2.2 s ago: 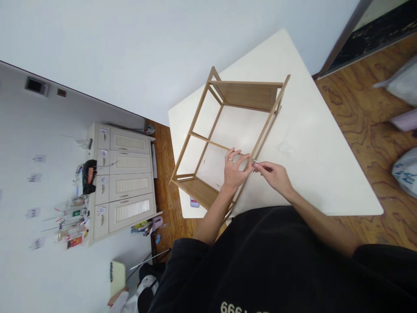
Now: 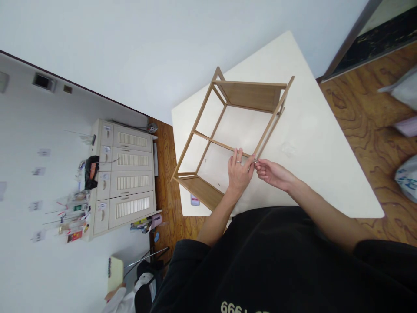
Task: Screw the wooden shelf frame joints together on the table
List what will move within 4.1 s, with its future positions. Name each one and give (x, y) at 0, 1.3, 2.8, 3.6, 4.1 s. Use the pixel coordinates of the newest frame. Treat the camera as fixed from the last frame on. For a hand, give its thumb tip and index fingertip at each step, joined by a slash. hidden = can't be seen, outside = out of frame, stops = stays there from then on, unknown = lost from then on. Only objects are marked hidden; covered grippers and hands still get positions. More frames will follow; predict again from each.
left hand: (253, 163)/(254, 155) (250, 162)/(251, 155) (243, 163)/(251, 157) stops
right hand: (255, 160)/(259, 165) (263, 152)/(262, 150) (259, 161)/(255, 161) (258, 155)/(260, 159) (253, 169)/(253, 168)

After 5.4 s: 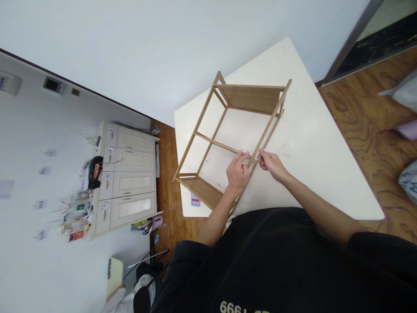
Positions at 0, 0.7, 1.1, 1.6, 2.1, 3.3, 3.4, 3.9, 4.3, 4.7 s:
wooden shelf frame: (226, 147) (226, 148) (225, 148) (226, 148) (226, 148) (226, 148) (226, 148) (226, 154) (227, 157) (235, 156)
small metal hex key: (258, 157) (258, 160) (267, 156) (281, 182) hidden (294, 173) (298, 172) (309, 171) (317, 151) (320, 136)
small metal screw: (208, 161) (208, 161) hidden hidden hidden (300, 175) (307, 180) (320, 177) (328, 149) (334, 130)
left hand: (241, 165)/(251, 157) (241, 165)/(251, 157) (244, 164)/(252, 157) (209, 161)/(206, 159) (210, 161)/(209, 162) (285, 173)/(284, 161) (274, 159)/(270, 145) (258, 161)/(251, 163) (268, 164)/(261, 160) (296, 127)/(295, 110)
right hand: (260, 146)/(260, 160) (260, 151)/(260, 158) (266, 148)/(269, 156) (280, 176)/(282, 184) (278, 174)/(277, 179) (294, 177)/(290, 175) (300, 176)/(296, 175) (311, 175)/(306, 175) (317, 153)/(312, 156) (322, 137)/(315, 140)

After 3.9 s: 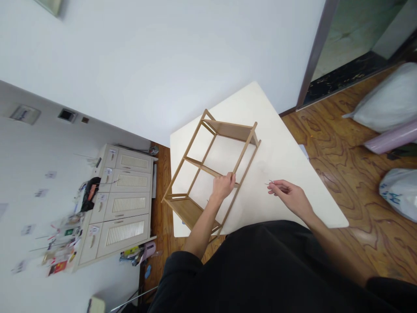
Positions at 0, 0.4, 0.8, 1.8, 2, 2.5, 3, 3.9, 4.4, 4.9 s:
small metal hex key: (270, 182) (273, 165) (275, 154) (272, 134) (271, 137) (270, 142) (268, 142) (264, 141) stops
small metal screw: (267, 184) (269, 167) (271, 159) (265, 136) (261, 137) (258, 138) (260, 139) stops
left hand: (234, 176)/(230, 178) (241, 178)/(237, 174) (259, 147)/(256, 134) (258, 145)/(257, 136) (254, 142)/(259, 138) (257, 142)/(260, 139) (258, 142)/(258, 139) (257, 141)/(259, 139) (257, 140)/(259, 140) (260, 144)/(255, 136)
right hand: (269, 185)/(270, 185) (271, 166)/(272, 169) (274, 154)/(274, 157) (269, 135)/(272, 137) (267, 139)/(271, 141) (266, 145)/(270, 143) unknown

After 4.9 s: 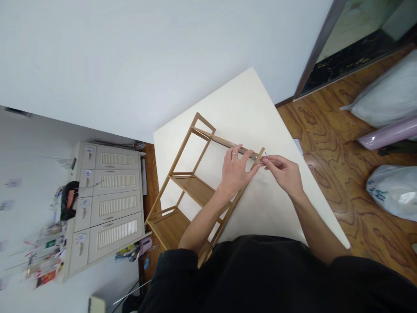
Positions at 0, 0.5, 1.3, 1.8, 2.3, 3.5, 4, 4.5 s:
left hand: (259, 162)/(253, 151) (262, 160)/(256, 154) (261, 159)/(256, 154) (260, 161)/(255, 153) (261, 160)/(257, 153) (260, 160)/(257, 154) (261, 163)/(265, 156) (266, 160)/(266, 158)

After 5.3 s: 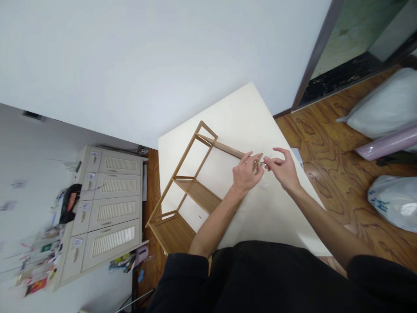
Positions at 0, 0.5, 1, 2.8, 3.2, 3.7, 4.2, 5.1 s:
small metal screw: hidden hidden hidden (214, 153) hidden hidden hidden (262, 165)
right hand: (263, 158)/(267, 155) (264, 165)/(263, 160) (262, 162)/(265, 165) unknown

